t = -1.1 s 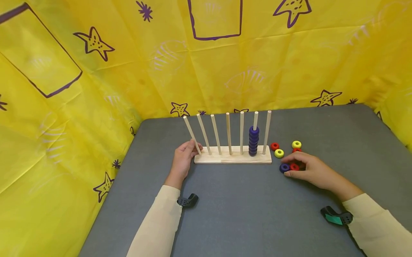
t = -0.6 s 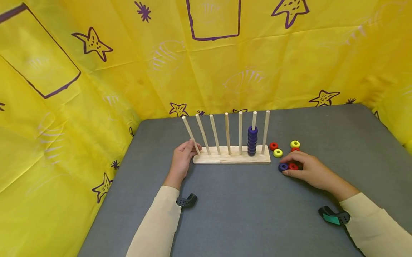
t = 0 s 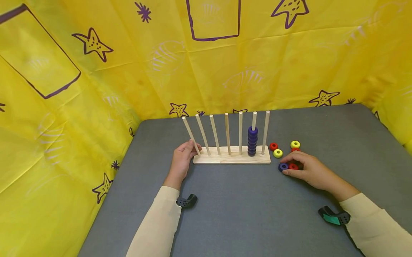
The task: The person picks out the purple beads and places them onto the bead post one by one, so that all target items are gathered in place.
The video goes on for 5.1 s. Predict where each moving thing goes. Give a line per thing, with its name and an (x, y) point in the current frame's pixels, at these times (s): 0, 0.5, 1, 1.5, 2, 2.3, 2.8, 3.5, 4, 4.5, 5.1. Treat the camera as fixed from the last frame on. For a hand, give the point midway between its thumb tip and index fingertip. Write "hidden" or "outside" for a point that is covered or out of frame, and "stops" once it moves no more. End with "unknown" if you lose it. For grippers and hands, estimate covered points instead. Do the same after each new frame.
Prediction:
purple ring bead: (283, 167) (284, 165) (284, 166) (284, 164) (285, 163) (285, 161) (286, 160) (286, 157) (286, 156) (287, 155) (286, 153)
right hand: (281, 169) (282, 167) (282, 168) (282, 167) (282, 165) (283, 164) (284, 163) (285, 161) (284, 160) (284, 159) (284, 157)

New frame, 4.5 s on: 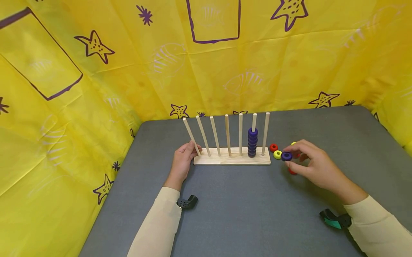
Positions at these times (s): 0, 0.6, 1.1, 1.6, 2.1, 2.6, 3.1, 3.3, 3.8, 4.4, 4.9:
purple ring bead: (286, 156) (286, 154) (283, 150) (279, 146) (279, 140) (274, 132) (267, 122) (264, 119) (258, 115) (256, 114) (255, 114)
right hand: (284, 160) (284, 158) (281, 154) (277, 151) (276, 144) (270, 135) (264, 125) (261, 122) (255, 117) (253, 116) (252, 116)

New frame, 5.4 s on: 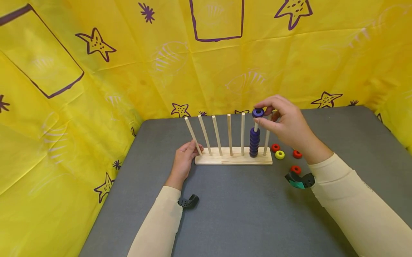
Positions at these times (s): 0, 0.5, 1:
purple ring bead: (258, 112) (256, 127) (256, 127)

